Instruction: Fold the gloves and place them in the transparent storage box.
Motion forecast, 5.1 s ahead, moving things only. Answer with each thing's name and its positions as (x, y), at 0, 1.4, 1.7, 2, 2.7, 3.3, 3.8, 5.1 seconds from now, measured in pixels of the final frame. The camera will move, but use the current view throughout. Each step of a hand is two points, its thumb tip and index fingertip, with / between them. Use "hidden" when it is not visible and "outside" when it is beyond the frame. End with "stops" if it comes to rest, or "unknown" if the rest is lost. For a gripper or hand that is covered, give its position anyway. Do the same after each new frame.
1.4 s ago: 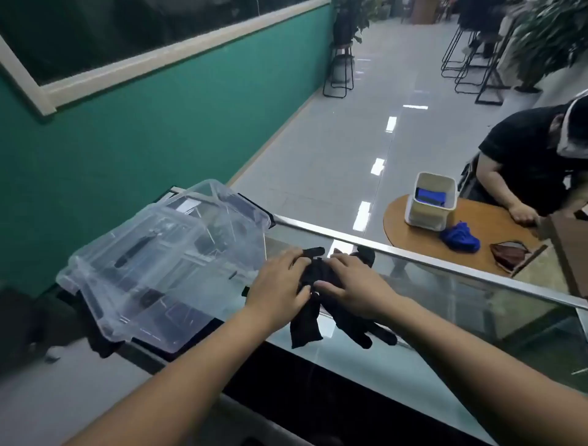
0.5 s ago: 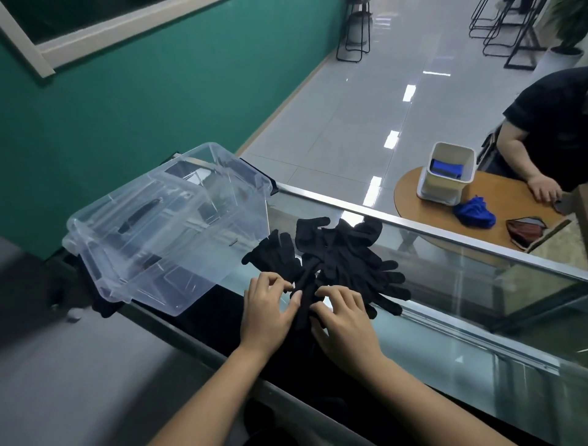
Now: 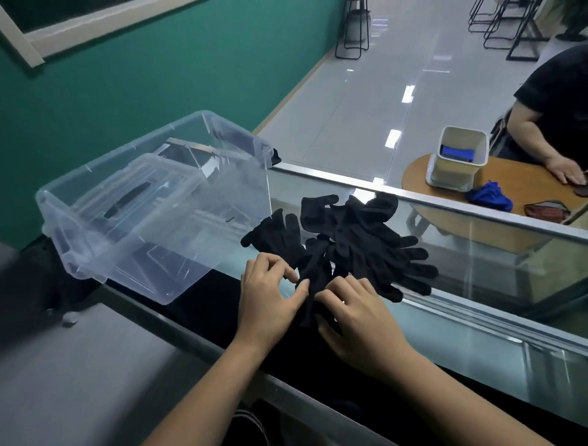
black knit glove: (312, 280) (287, 325) (271, 325) (275, 323) (292, 329) (299, 328) (288, 327) (295, 330)
black knit glove: (275, 236) (273, 237) (274, 231) (269, 237) (288, 284) (295, 288) (288, 290) (294, 292)
left hand: (304, 280)/(293, 284) (273, 286)/(270, 276) (262, 272)/(260, 272) (254, 273)/(252, 276) (290, 338)/(288, 336) (297, 349)/(293, 352) (288, 323)/(264, 314) (294, 360)/(288, 359)
right hand: (320, 315)/(323, 306) (296, 351)/(297, 323) (281, 354)/(276, 309) (290, 337)/(286, 311) (314, 326)/(317, 322) (330, 300)/(321, 296) (298, 347)/(296, 315) (331, 312)/(320, 309)

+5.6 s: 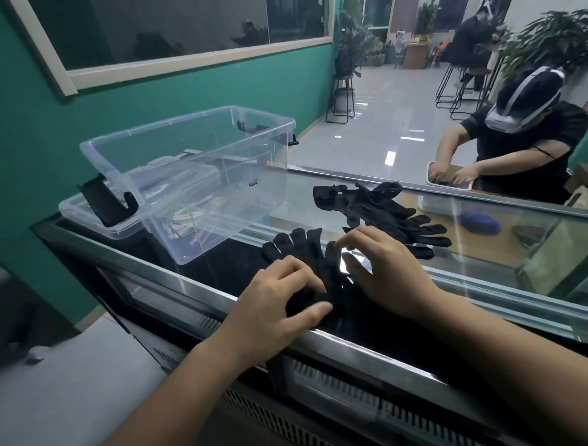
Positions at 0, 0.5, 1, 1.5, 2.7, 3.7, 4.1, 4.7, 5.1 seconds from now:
black knit glove: (319, 278) (310, 279) (313, 278) (306, 274) stops
black knit glove: (308, 262) (304, 270) (309, 270) (302, 267) (306, 265) (306, 270) stops
left hand: (327, 303)/(321, 292) (319, 287)/(312, 252) (308, 262)/(309, 237) (318, 326)/(312, 303) (301, 269)/(295, 271) (294, 270)/(292, 281) (293, 271)/(278, 281) (303, 289)/(301, 271) (294, 273)/(290, 264)
right hand: (347, 255)/(340, 249) (323, 286)/(313, 262) (324, 282)/(316, 256) (322, 298)/(313, 291) (319, 272)/(329, 260) (320, 267)/(318, 260) (321, 267)/(328, 261) (320, 289)/(313, 268) (324, 274)/(315, 258)

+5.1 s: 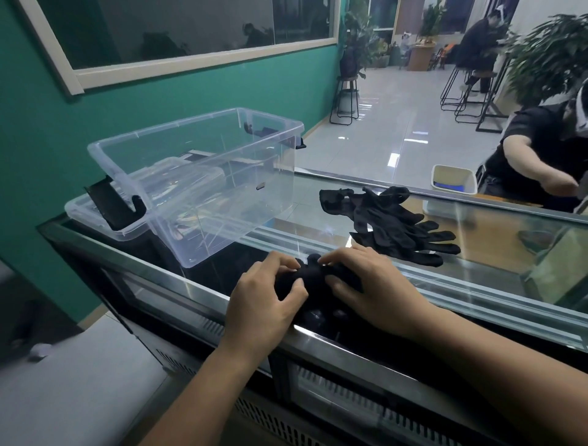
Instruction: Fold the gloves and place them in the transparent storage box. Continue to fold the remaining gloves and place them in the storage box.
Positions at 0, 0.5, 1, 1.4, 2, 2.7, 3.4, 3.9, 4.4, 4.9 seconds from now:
black knit glove: (312, 280) (314, 284) (318, 282) (328, 270) (267, 113) (246, 198) stops
black knit glove: (311, 277) (313, 281) (317, 280) (328, 269) (267, 113) (246, 198) stops
black knit glove: (345, 203) (345, 203) (345, 203) (345, 203) (345, 203) (345, 203) (345, 203) (345, 203) (345, 203) (326, 219)
left hand: (301, 279)/(298, 270) (296, 266)/(295, 267) (299, 292)/(308, 267) (303, 276)/(305, 264) (248, 117)/(246, 96) (239, 144)/(250, 130) (306, 175)/(307, 167) (322, 220)/(322, 209) (333, 218)/(323, 199) (307, 246)/(313, 241)
right hand: (332, 280)/(323, 265) (334, 268)/(338, 263) (326, 287)/(320, 271) (327, 278)/(327, 264) (285, 241)/(296, 211) (291, 247)/(294, 238) (305, 241)/(308, 238) (349, 222)/(352, 212) (340, 228)/(351, 214) (347, 224)/(354, 220)

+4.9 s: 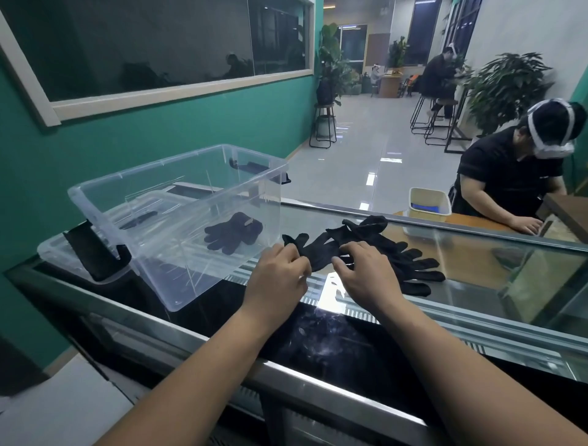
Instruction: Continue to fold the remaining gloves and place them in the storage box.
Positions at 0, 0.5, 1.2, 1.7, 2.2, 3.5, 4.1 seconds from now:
black knit glove: (314, 253) (308, 256) (307, 283) (288, 308) (288, 308) (296, 298) (297, 298)
black knit glove: (354, 239) (354, 239) (339, 246) (308, 254) (274, 269) (300, 277) (303, 279)
left hand: (297, 280)/(302, 276) (289, 274)/(292, 271) (306, 300)/(309, 293) (276, 257)/(284, 279) (270, 257)/(274, 257) (275, 305)/(289, 295) (289, 304)/(289, 305)
right hand: (334, 257)/(340, 252) (337, 260)/(339, 253) (348, 256)/(347, 254) (323, 253)/(315, 240) (286, 271)/(288, 269) (337, 223)/(289, 253) (334, 228)/(292, 255)

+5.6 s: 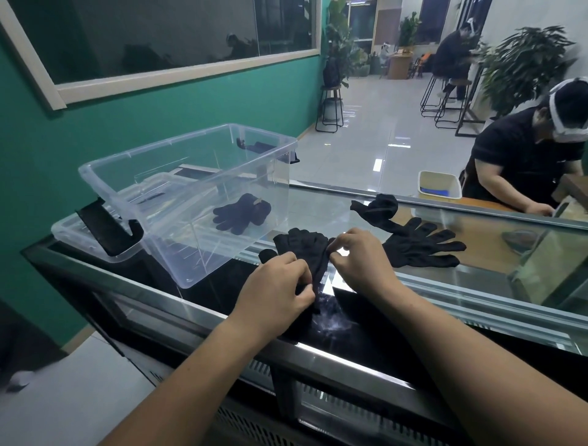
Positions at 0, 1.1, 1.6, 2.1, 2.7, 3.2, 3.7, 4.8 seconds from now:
black knit glove: (305, 262) (310, 263) (312, 264) (305, 267) (303, 267) (299, 271) (303, 274) (303, 277)
black knit glove: (303, 253) (308, 256) (310, 257) (303, 259) (302, 261) (300, 266) (304, 269) (303, 273)
left hand: (310, 283)/(305, 286) (317, 285)/(316, 292) (311, 284)/(314, 283) (311, 303)/(308, 288) (300, 290)/(297, 285) (295, 273)/(284, 262) (304, 287)/(299, 277) (292, 270)/(289, 273)
right hand: (333, 252)/(326, 255) (332, 246)/(336, 252) (336, 242)/(337, 241) (318, 271)/(316, 273) (307, 302)/(301, 282) (308, 276)/(313, 265) (315, 275)/(318, 269) (312, 268)/(317, 268)

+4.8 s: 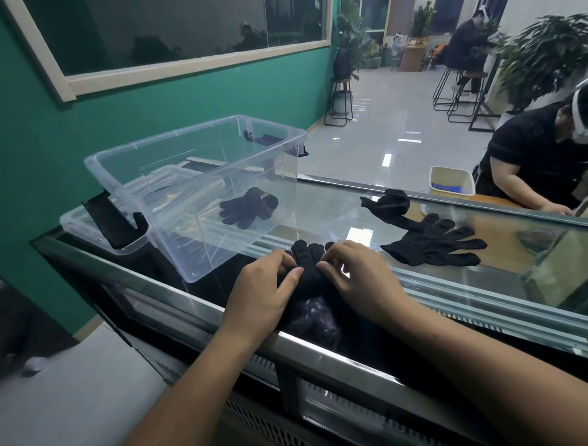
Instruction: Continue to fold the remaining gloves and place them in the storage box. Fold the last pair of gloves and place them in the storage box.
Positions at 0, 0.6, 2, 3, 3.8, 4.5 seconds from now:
black knit glove: (311, 274) (309, 274) (312, 273) (253, 128) (244, 211) hidden
black knit glove: (310, 269) (308, 270) (312, 271) (253, 128) (244, 211) hidden
left hand: (299, 267)/(296, 269) (308, 288)/(305, 268) (304, 280)/(310, 254) (245, 131)/(252, 105) (223, 169)/(234, 164) (300, 178)/(300, 175)
right hand: (320, 265)/(324, 265) (323, 289)/(315, 273) (323, 283)/(311, 263) (301, 234)/(298, 253) (307, 233)/(301, 253) (317, 239)/(318, 249)

